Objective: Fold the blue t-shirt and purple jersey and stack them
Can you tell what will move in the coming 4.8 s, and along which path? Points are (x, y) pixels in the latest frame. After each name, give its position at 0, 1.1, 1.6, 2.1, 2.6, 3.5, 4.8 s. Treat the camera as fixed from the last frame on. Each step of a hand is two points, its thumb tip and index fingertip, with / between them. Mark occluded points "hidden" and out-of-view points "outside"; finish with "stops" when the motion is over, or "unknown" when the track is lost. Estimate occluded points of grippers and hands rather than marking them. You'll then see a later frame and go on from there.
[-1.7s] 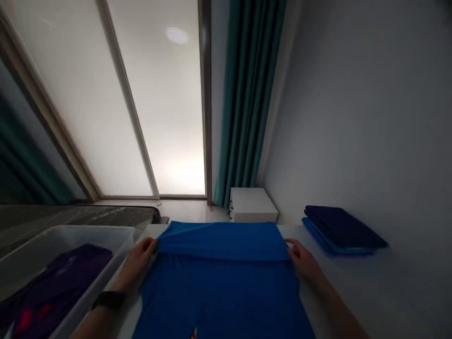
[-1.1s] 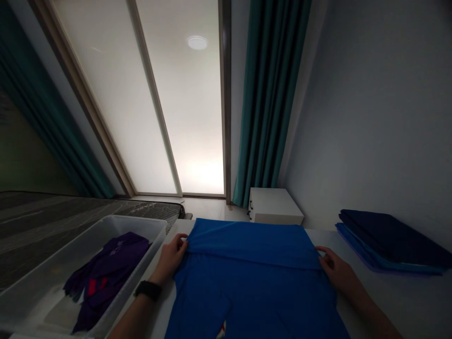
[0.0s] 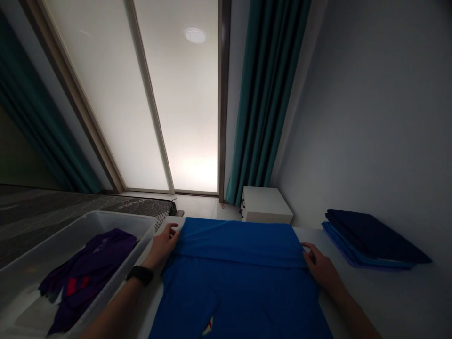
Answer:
blue t-shirt: (240, 278) (238, 272) (233, 266) (235, 267) (234, 264) (236, 264) (241, 267)
left hand: (179, 231)/(179, 227) (184, 222)/(184, 220) (182, 223)/(184, 220) (191, 214)/(188, 221) (188, 215)/(187, 221) (179, 236)/(183, 232) (233, 236)/(233, 222)
right hand: (304, 251)/(300, 245) (303, 250)/(300, 244) (237, 232)/(236, 222) (236, 228)/(237, 219) (257, 218)/(256, 223) (266, 220)/(265, 224) (274, 233)/(279, 223)

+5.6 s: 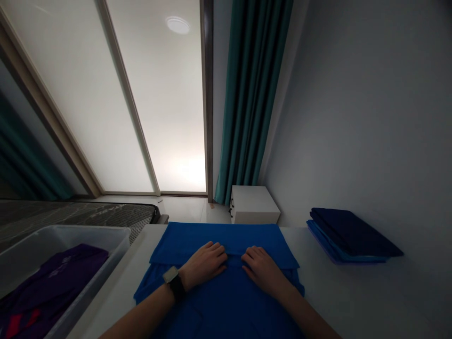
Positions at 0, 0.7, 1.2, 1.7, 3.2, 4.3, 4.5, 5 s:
left hand: (225, 266)/(224, 265) (192, 266)/(193, 267) (182, 256)/(189, 247) (269, 247)/(271, 233) (268, 242)/(265, 227) (204, 243)/(202, 229) (189, 241)/(186, 228) (186, 239)/(181, 226)
right hand: (247, 265)/(243, 265) (257, 265)/(253, 265) (270, 261)/(263, 255) (284, 243)/(278, 233) (267, 237)/(265, 226) (221, 241)/(224, 228) stops

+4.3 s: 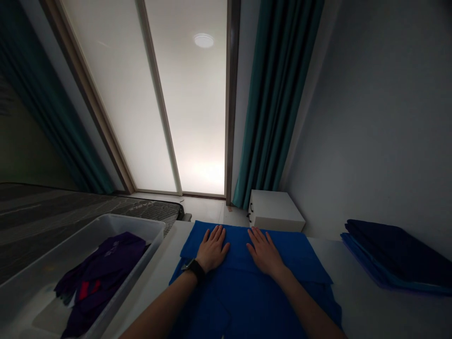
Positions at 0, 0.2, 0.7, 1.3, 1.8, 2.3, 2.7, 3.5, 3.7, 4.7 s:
left hand: (229, 243)/(226, 230) (215, 239)/(211, 227) (212, 237)/(207, 225) (217, 238)/(220, 229) (191, 263)/(190, 269) (188, 271)/(187, 276) (190, 268)/(189, 272) (190, 267)/(189, 268) (190, 267)/(189, 269) (191, 265)/(194, 266)
right hand: (246, 243)/(248, 231) (244, 246)/(246, 233) (245, 243)/(248, 232) (238, 247)/(239, 235) (218, 282)/(218, 284) (220, 298)/(220, 304) (219, 304)/(224, 306) (231, 295)/(219, 283) stops

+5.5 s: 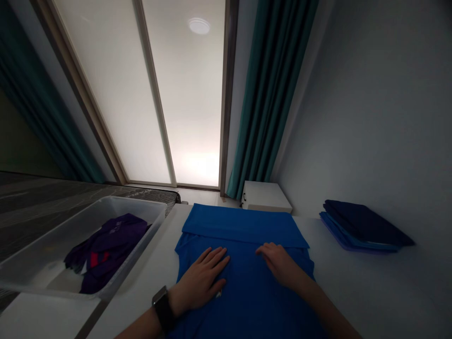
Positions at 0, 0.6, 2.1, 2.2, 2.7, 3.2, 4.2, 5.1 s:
left hand: (225, 281)/(233, 258) (223, 279)/(233, 257) (222, 283)/(233, 260) (226, 275)/(236, 260) (224, 266)/(231, 263) (224, 267)/(231, 263) (266, 265)/(262, 268) (274, 282)/(272, 255)
right hand: (265, 255)/(255, 257) (284, 255)/(277, 253) (275, 252)/(269, 243) (273, 260)/(264, 258) (270, 272)/(266, 277) (266, 267)/(260, 267) (305, 257)/(308, 261) (280, 274)/(279, 250)

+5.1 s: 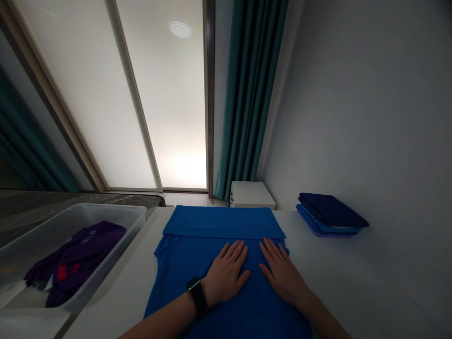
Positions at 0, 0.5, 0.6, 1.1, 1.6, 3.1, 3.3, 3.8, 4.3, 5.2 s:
blue t-shirt: (222, 269) (222, 269) (222, 269) (222, 237) (223, 237) (226, 308) (226, 308) (225, 307) (223, 301) (218, 283)
left hand: (250, 272)/(250, 248) (190, 222)/(198, 216) (189, 217)/(198, 212) (182, 209)/(186, 209) (180, 204)/(178, 204) (138, 298)/(142, 296) (137, 298)/(144, 296) (137, 296)/(147, 283) (152, 250)/(155, 241) (150, 249)/(154, 248)
right hand: (258, 265)/(258, 243) (249, 225)/(245, 219) (250, 221)/(245, 215) (260, 209)/(255, 209) (267, 206)/(265, 207) (301, 288)/(299, 285) (306, 292)/(302, 291) (297, 285)/(292, 280) (182, 258)/(175, 262) (160, 236)/(159, 239)

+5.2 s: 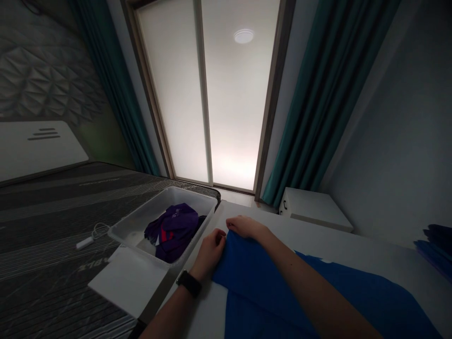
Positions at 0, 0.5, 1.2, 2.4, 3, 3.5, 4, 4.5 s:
blue t-shirt: (300, 303) (303, 304) (307, 309) (307, 311) (308, 314) (308, 314) (292, 295) (295, 292)
left hand: (224, 237)/(227, 237) (226, 241)/(228, 237) (231, 230)/(232, 225) (232, 228)/(230, 231) (261, 244)/(263, 247) (355, 289)/(357, 293) outside (419, 319)/(418, 328)
right hand: (231, 227)/(228, 230) (235, 228)/(229, 224) (274, 256)/(265, 251) (276, 258)/(266, 253) (297, 268)/(285, 261) (400, 293)/(382, 285) (426, 304)/(427, 318) (437, 305)/(413, 302)

